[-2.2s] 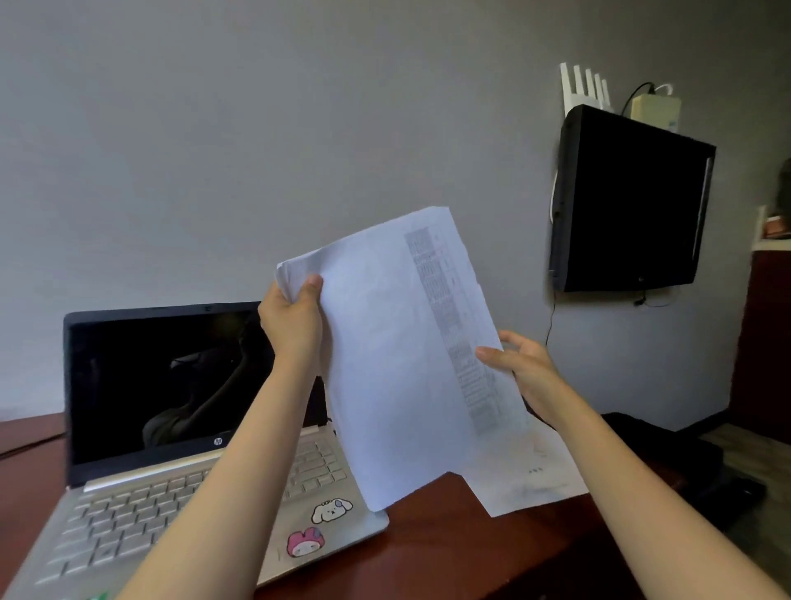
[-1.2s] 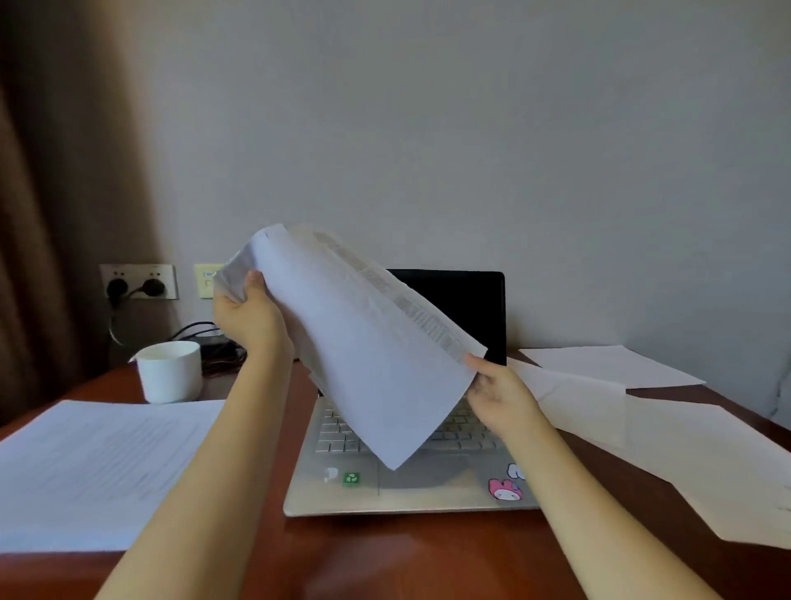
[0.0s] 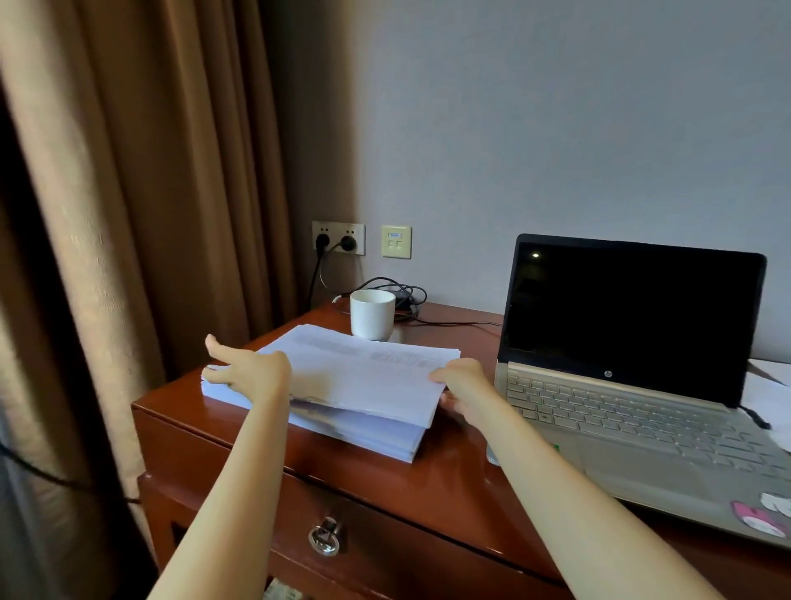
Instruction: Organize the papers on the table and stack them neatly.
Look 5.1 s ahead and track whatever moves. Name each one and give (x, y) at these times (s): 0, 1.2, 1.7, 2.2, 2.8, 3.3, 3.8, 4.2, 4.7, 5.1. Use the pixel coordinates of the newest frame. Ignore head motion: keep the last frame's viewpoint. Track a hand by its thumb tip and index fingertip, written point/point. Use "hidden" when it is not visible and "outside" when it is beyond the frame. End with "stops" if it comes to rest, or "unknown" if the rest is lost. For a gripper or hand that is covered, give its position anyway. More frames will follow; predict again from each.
left hand: (265, 367)/(207, 340) (502, 370)/(511, 328) (715, 431)/(718, 393) outside outside outside outside outside outside outside
right hand: (430, 383)/(431, 371) (550, 387)/(558, 355) (750, 428)/(756, 393) outside outside outside outside outside outside outside

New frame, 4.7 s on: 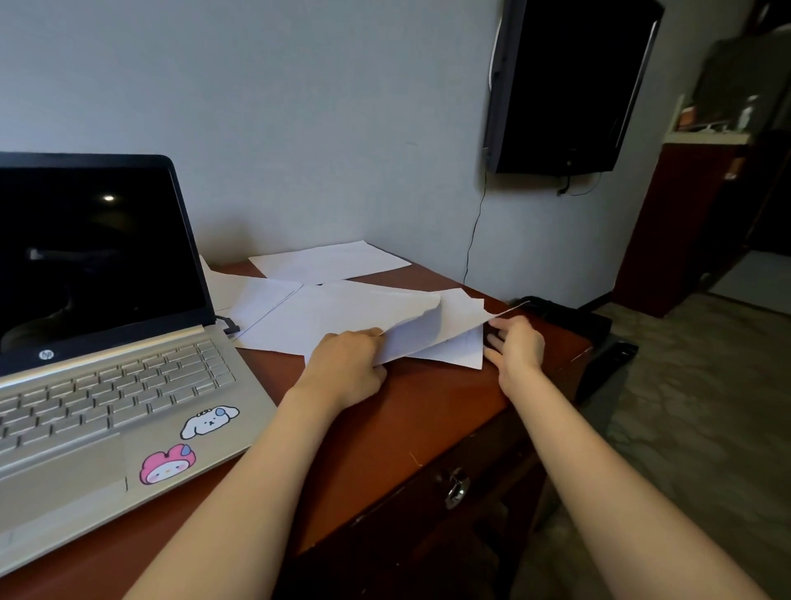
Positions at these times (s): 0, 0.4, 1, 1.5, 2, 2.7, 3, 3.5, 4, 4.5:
white paper sheet: (340, 315) (352, 318) (351, 316) (355, 319) (411, 311) (406, 285) (404, 276) (403, 273) (311, 251) (126, 265)
white paper sheet with faint marks: (460, 315) (482, 312) (437, 340) (439, 350) hidden hidden hidden hidden hidden hidden
left hand: (377, 357)/(380, 344) (418, 355)/(407, 331) (369, 343)/(405, 319) (360, 357)/(398, 359) (318, 310)/(262, 282) (319, 257)/(306, 242) (317, 282)/(306, 263) (307, 298)/(304, 286) (179, 271)/(175, 261) outside
right hand: (502, 323)/(489, 318) (505, 335)/(492, 335) (442, 318)/(448, 328) (440, 327)/(449, 329) (492, 339)/(497, 330) (500, 268)/(507, 253) (496, 292)/(496, 272) (500, 312)/(497, 299) (413, 293)/(411, 281) (227, 274)/(223, 260)

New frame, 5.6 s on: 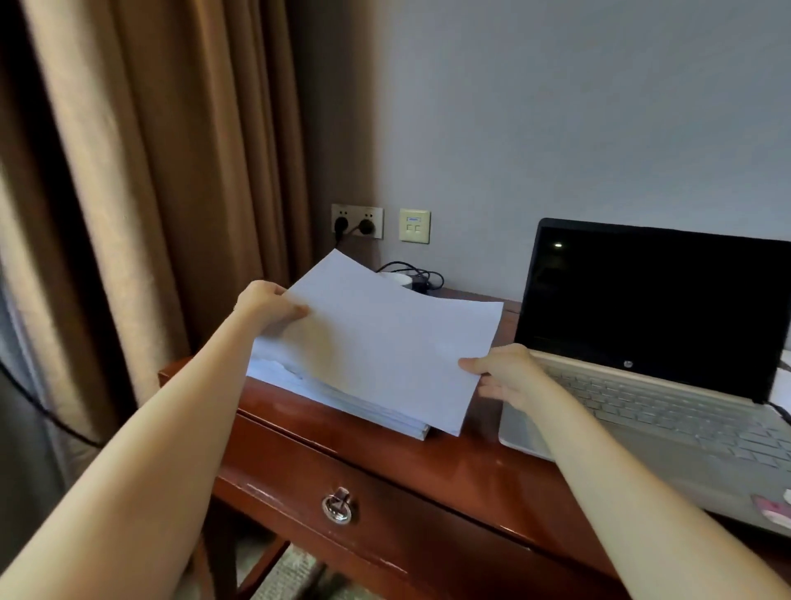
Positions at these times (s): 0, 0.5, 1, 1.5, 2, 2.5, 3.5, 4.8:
white paper sheet: (377, 340) (362, 359) (368, 360) (336, 352) (336, 352) (336, 352) hidden hidden
left hand: (312, 306)/(292, 303) (290, 329)/(272, 317) (299, 323)/(286, 328) (431, 321)/(430, 297) (595, 342)/(599, 316) outside outside outside
right hand: (456, 370)/(461, 361) (446, 377)/(449, 380) (458, 370)/(455, 374) (518, 349)/(518, 339) (670, 387)/(678, 382) outside outside outside

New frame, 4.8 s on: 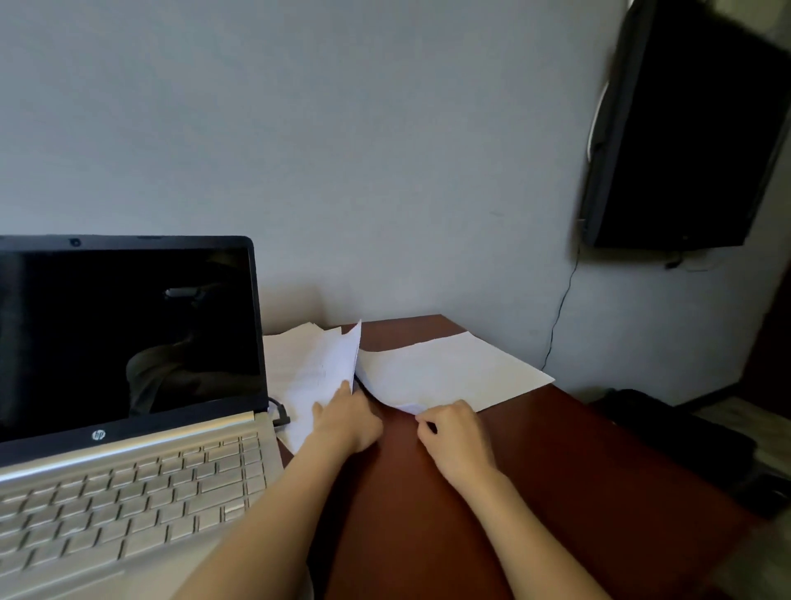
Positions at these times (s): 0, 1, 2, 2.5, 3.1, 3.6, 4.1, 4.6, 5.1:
plain white paper sheet: (451, 371) (471, 442) hidden hidden hidden hidden hidden hidden hidden
white paper sheet: (324, 377) (419, 418) (448, 449) (438, 445) (442, 460) hidden hidden hidden hidden
white sheet with a printed table: (287, 344) (287, 344) (287, 344) (325, 379) (374, 382) (426, 446) (482, 414) (493, 408) (455, 382)
left hand: (365, 414)/(360, 389) (399, 458)/(430, 418) (375, 439)/(366, 430) (358, 423)/(342, 407) (355, 415)/(371, 409) (328, 472)/(389, 490) (377, 394)/(346, 398) (438, 461)/(445, 421) (316, 413)/(343, 372)
right hand: (427, 411)/(414, 415) (534, 447)/(524, 463) (524, 467)/(532, 433) (518, 461)/(526, 428) (533, 462)/(520, 446) (514, 455)/(522, 451) (551, 476)/(549, 452) (490, 496)/(496, 442) (589, 455)/(597, 435)

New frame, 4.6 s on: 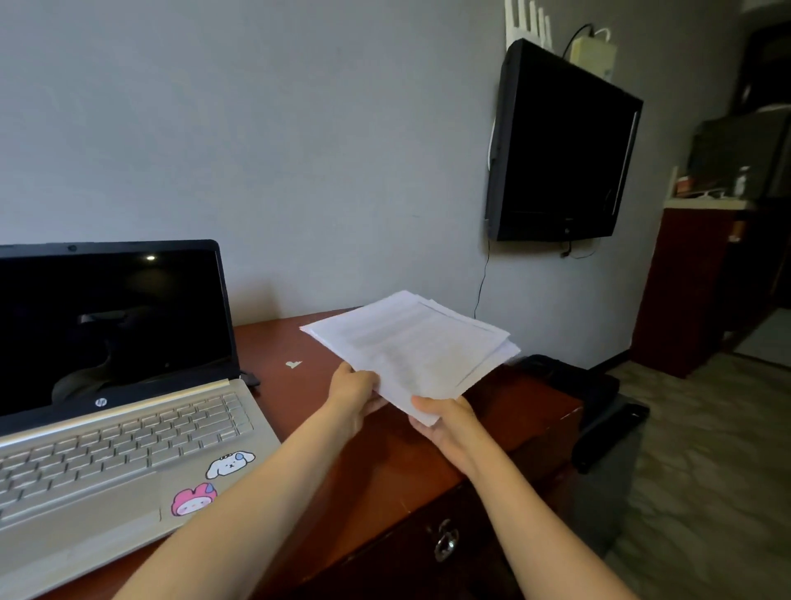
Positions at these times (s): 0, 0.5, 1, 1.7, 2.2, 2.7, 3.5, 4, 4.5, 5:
white sheet with a printed table: (408, 346) (380, 332) (408, 344) (400, 330) (233, 375) outside outside outside hidden hidden
left hand: (373, 386)/(377, 361) (283, 363)/(301, 333) (321, 303)/(309, 294) (308, 301)/(304, 288) (92, 322)/(84, 298) outside outside unknown
right hand: (408, 401)/(413, 371) (471, 371)/(478, 360) (487, 332)/(498, 320) (484, 331)/(487, 322) (369, 344)/(376, 333) (159, 356)/(174, 344) outside outside outside outside

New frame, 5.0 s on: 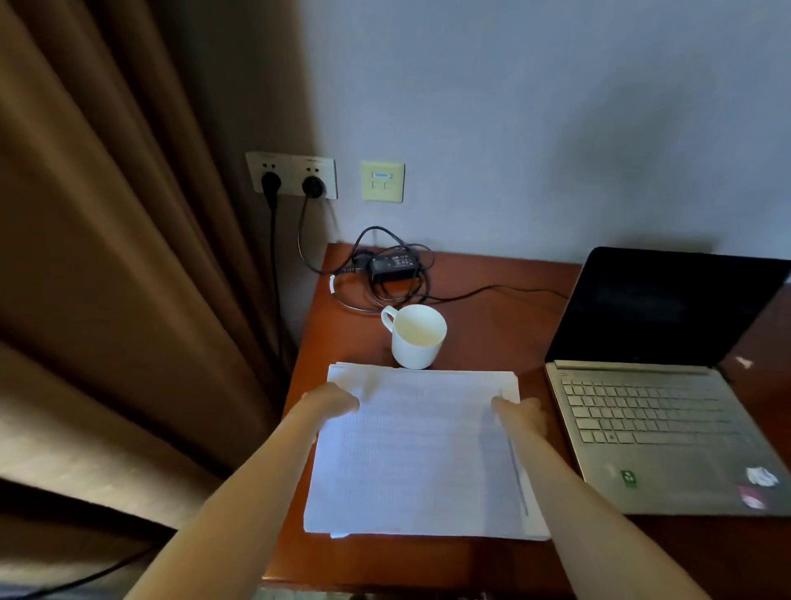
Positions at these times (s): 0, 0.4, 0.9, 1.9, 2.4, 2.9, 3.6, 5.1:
thick stack of white paper: (423, 454) (420, 459) (422, 453) (425, 375) (428, 374) (425, 378) (438, 304) (500, 329)
white sheet with a printed table: (420, 452) (420, 459) (422, 452) (425, 382) (427, 382) (425, 382) (437, 301) (499, 325)
left hand: (355, 403)/(335, 391) (342, 404)/(322, 395) (369, 399)/(324, 392) (354, 353)/(348, 318) (363, 348)/(353, 316) (355, 351)/(348, 318) (388, 311)/(380, 290) (398, 367)/(392, 348)
right hand: (492, 401)/(520, 408) (494, 433)/(513, 426) (495, 425)/(496, 415) (502, 364)/(511, 343) (503, 363)/(511, 337) (504, 355)/(516, 336) (545, 364)/(523, 344) (586, 319)/(575, 306)

